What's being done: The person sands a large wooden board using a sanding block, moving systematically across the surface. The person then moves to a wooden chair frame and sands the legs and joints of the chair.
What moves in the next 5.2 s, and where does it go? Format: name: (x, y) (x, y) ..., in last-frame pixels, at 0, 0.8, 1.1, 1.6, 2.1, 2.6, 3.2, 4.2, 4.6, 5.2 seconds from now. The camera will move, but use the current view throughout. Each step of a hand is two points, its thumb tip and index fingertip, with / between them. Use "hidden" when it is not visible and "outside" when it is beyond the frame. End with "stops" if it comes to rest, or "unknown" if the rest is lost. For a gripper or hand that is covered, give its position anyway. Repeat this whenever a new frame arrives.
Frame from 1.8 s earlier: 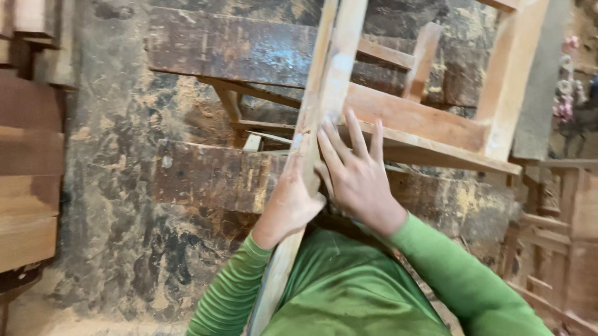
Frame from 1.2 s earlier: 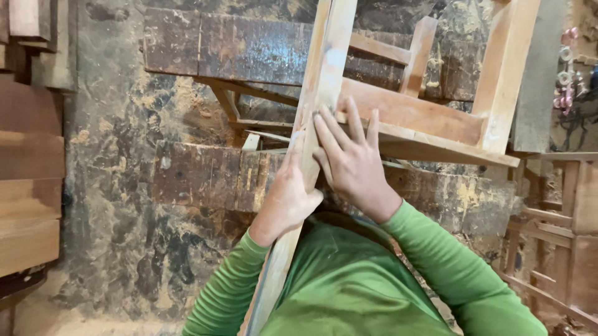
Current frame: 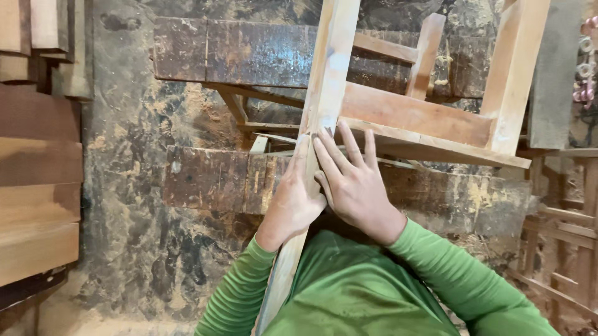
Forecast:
small piece of sandpaper: (320, 136) (321, 140) (317, 140) (314, 136) (319, 124) (334, 60) (328, 66) (334, 53) (331, 54) (330, 60)
left hand: (322, 193)/(301, 137) (323, 192)/(301, 139) (321, 189)/(303, 134) (320, 185)/(304, 132) (320, 196)/(304, 136) (318, 197)/(300, 137) (316, 192)/(300, 131) (330, 147)/(308, 85) (328, 140)/(310, 79) (327, 141)/(308, 79)
right hand: (316, 173)/(315, 137) (318, 176)/(319, 141) (317, 176)/(315, 139) (314, 171)/(312, 135) (315, 163)/(316, 124) (321, 94)/(332, 57) (315, 113)/(323, 73) (337, 85)/(341, 50) (328, 96)/(331, 60) (321, 94)/(327, 64)

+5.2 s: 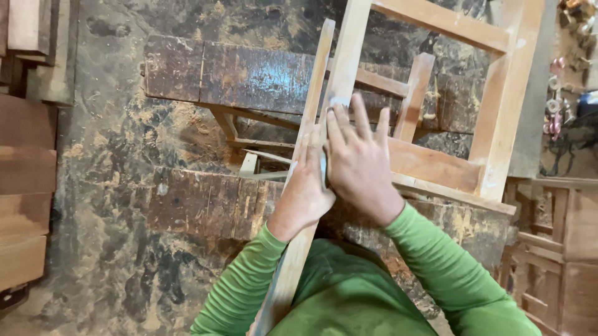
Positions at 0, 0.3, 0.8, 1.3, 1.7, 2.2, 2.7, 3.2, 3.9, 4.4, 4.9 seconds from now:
small piece of sandpaper: (334, 106) (333, 99) (336, 107) (335, 127) (337, 89) (336, 98) (335, 95) (337, 105) (336, 97) (333, 94) (331, 98)
left hand: (326, 181)/(310, 122) (324, 183)/(314, 133) (327, 183)/(311, 129) (333, 171)/(319, 123) (325, 184)/(310, 124) (324, 185)/(312, 131) (322, 181)/(309, 123) (325, 177)/(312, 126) (324, 180)/(310, 124) (329, 185)/(311, 128) (322, 178)/(313, 133)
right hand: (323, 139)/(331, 110) (326, 140)/(333, 105) (330, 142)/(334, 110) (330, 163)/(332, 127) (334, 124)/(338, 89) (333, 132)/(338, 97) (335, 131)/(340, 98) (334, 140)/(339, 109) (335, 134)/(341, 96) (332, 128)/(334, 94) (329, 136)/(330, 101)

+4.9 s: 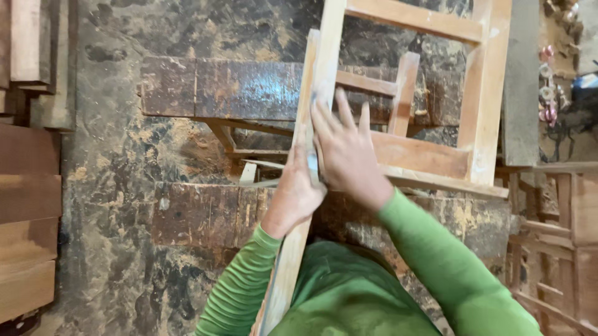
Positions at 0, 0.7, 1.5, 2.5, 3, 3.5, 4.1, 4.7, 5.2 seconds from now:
small piece of sandpaper: (317, 101) (314, 108) (319, 102) (320, 106) (324, 116) (321, 111) (318, 99) (317, 99) (312, 92)
left hand: (315, 178)/(303, 135) (319, 178)/(304, 130) (319, 179)/(309, 141) (316, 183)/(296, 131) (318, 183)/(299, 139) (316, 182)/(296, 125) (323, 183)/(299, 130) stops
right hand: (318, 137)/(316, 104) (313, 141)/(312, 109) (317, 137)/(317, 105) (326, 137)/(324, 106) (327, 140)/(323, 112) (324, 134)/(324, 117) (320, 121)/(319, 103) (319, 121)/(318, 100) (308, 115)/(310, 93)

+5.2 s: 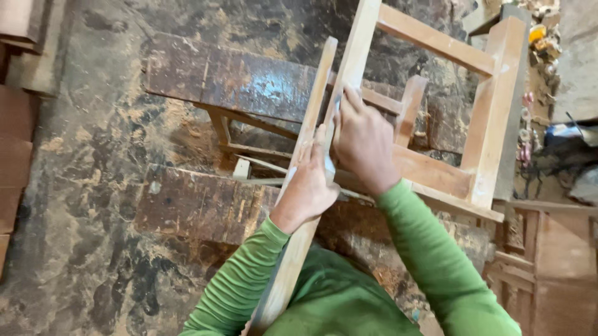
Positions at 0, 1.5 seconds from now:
right hand: (335, 115)/(340, 95) (340, 125)/(341, 112)

